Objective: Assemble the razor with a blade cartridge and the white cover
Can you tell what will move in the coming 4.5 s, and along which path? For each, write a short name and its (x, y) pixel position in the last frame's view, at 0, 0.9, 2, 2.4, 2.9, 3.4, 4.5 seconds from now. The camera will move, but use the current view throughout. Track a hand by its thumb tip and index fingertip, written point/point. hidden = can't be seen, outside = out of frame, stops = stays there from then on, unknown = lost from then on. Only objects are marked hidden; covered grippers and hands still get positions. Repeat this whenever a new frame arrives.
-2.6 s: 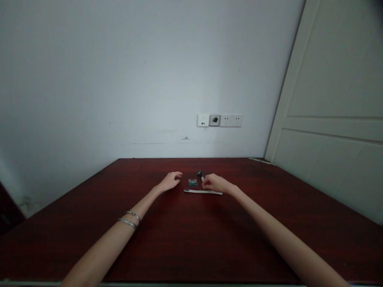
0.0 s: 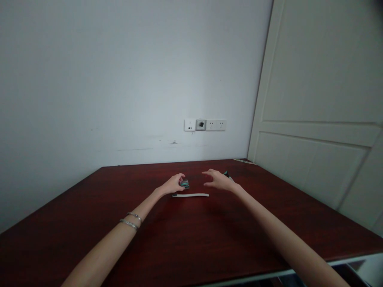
green blade cartridge pack: (185, 184) (227, 173) (239, 181) stops
white toothbrush: (191, 195) (191, 195) (193, 192) (194, 190) (198, 184) (233, 174) (249, 181)
right hand: (205, 185)/(202, 173) (231, 178)/(227, 171) (235, 175)/(228, 170) (217, 178)/(215, 177) (205, 190)/(206, 195) (236, 178)/(237, 181) (253, 186)/(251, 184)

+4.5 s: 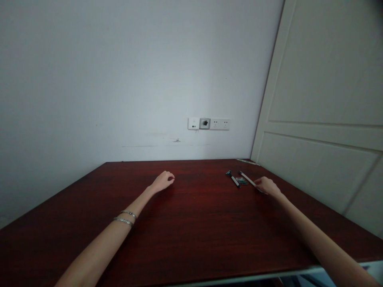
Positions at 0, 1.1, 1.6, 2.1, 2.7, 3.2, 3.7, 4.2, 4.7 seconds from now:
left hand: (173, 180)/(175, 180) (176, 182)/(178, 180) (178, 185)/(180, 182) (177, 185)/(180, 182) (186, 178)/(187, 176) (220, 174)/(219, 176) (234, 178)/(230, 176) (240, 179)/(233, 176) (238, 180)/(233, 179)
right hand: (256, 186)/(254, 184) (210, 172)/(208, 171) (186, 184)/(184, 181) (187, 185)/(185, 181) (217, 167)/(212, 164) (246, 179)/(237, 173) (247, 184)/(238, 173) stops

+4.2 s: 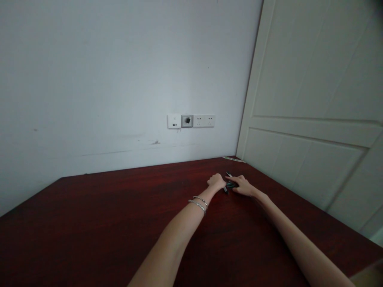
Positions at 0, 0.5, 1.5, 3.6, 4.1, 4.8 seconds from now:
razor with silver and black handle: (224, 187) (223, 185) (168, 190) (155, 201) stops
green blade cartridge pack: (231, 186) (231, 186) (189, 189) (165, 203) stops
white toothbrush: (232, 177) (232, 177) (232, 177) (237, 184) (236, 185) (199, 191)
left hand: (228, 184)/(220, 180) (226, 185)/(221, 184) (168, 195)/(165, 194) (155, 208)/(151, 207) stops
right hand: (235, 190)/(226, 177) (233, 190)/(227, 178) (190, 194)/(189, 180) (235, 185)/(236, 185) (233, 187)/(234, 186) (198, 192)/(199, 193)

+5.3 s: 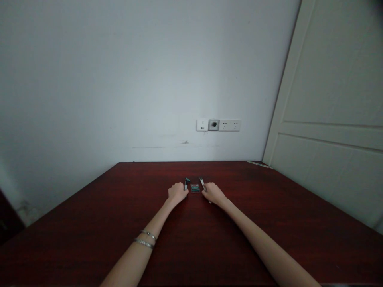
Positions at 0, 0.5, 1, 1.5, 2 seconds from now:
left hand: (187, 190)/(183, 192) (189, 189)/(184, 189) (184, 184)/(181, 188) (178, 185)/(174, 179) (178, 186)/(175, 181)
right hand: (204, 191)/(205, 192) (204, 190)/(205, 192) (202, 189)/(204, 192) (214, 184)/(215, 175) (215, 185)/(214, 181)

